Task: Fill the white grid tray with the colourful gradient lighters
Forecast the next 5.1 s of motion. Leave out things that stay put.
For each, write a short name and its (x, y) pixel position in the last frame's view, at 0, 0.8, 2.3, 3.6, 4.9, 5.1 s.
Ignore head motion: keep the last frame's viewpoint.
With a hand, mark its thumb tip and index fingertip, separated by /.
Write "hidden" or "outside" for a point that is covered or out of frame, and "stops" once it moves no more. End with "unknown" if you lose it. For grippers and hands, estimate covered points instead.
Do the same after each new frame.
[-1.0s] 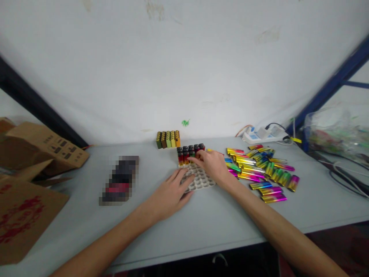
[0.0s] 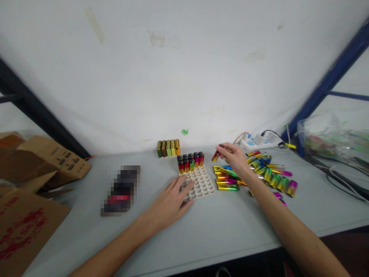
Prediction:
red-gold gradient lighter: (216, 155) (212, 163) (198, 163) stops
green-gold gradient lighter: hidden hidden hidden (214, 162) (208, 165) (205, 163)
left hand: (191, 199)/(195, 183) (192, 199)/(187, 181) (191, 200)/(185, 178) stops
right hand: (217, 147)/(217, 151) (206, 160)/(211, 169) (198, 164)/(200, 165) (211, 164)/(210, 163) (204, 161)/(205, 171) (203, 161)/(205, 169)

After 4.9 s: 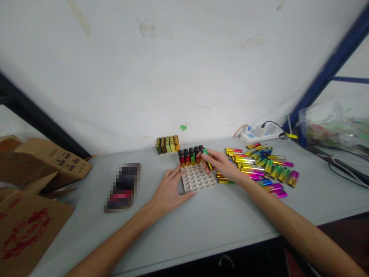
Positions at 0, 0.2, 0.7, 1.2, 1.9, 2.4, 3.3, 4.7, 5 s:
red-gold gradient lighter: hidden hidden hidden hidden hidden hidden (223, 140) (217, 152) (207, 161)
right hand: (203, 156)/(205, 165) (202, 155)/(205, 164) (200, 159)/(209, 168) (202, 155)/(204, 161) (205, 154)/(205, 156) (223, 149)/(221, 149) (225, 137)/(222, 139) (215, 143)/(209, 150) (204, 150)/(205, 164)

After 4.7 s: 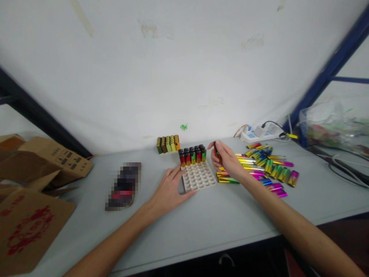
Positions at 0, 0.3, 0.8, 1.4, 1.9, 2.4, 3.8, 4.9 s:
red-gold gradient lighter: (217, 152) (208, 160) (199, 162) (205, 165) (209, 165) (206, 166) (183, 162) (183, 162)
right hand: (215, 143)/(210, 150) (204, 149)/(206, 163) (197, 159)/(193, 161) (198, 161)/(204, 174) (202, 164)/(206, 173) (196, 163)/(198, 169) (197, 161)/(203, 165) (232, 155)/(233, 155)

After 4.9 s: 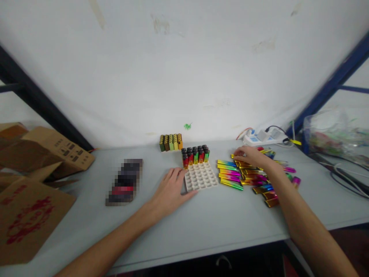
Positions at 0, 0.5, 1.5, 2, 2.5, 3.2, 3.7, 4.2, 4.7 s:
dark gold gradient lighter: (238, 156) (227, 144) (204, 162) (208, 166) (204, 160) (192, 164) (191, 160) stops
right hand: (234, 157)/(235, 157) (227, 144)/(224, 144) (199, 158)/(205, 169) (200, 167)/(209, 175) (198, 162)/(197, 165) (194, 164)/(195, 163) (190, 166)/(195, 168) (227, 160)/(226, 159) (220, 151)/(220, 149)

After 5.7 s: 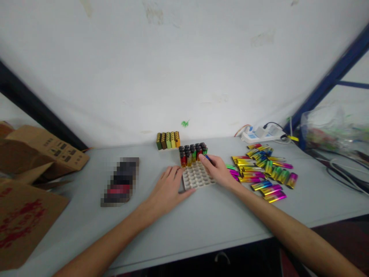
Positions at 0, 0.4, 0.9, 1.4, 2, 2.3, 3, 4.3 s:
blue-gold gradient lighter: (206, 158) (211, 161) (210, 160) (204, 159) (195, 157) stops
right hand: (200, 157)/(207, 167) (203, 161)/(210, 168) (201, 159)/(207, 168) (201, 157)/(205, 161) (195, 160)/(199, 162) (215, 154)/(214, 155) (235, 159)/(234, 159) (221, 142)/(227, 154)

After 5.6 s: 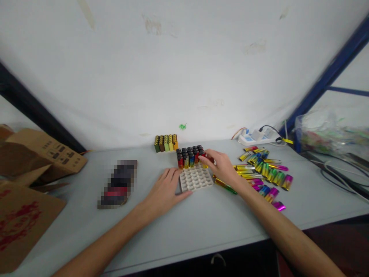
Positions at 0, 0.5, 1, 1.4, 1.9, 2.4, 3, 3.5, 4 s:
magenta-gold gradient lighter: (277, 205) (277, 205) (277, 205) (277, 205) (258, 186) (214, 146) (210, 157) (212, 161) (214, 157)
right hand: (200, 157)/(202, 162) (198, 160)/(200, 161) (228, 140)/(228, 151) (283, 217)/(273, 200) (253, 189)/(248, 187) (211, 144)/(215, 154) (210, 146)/(209, 163) (207, 154)/(212, 165) (213, 146)/(208, 157)

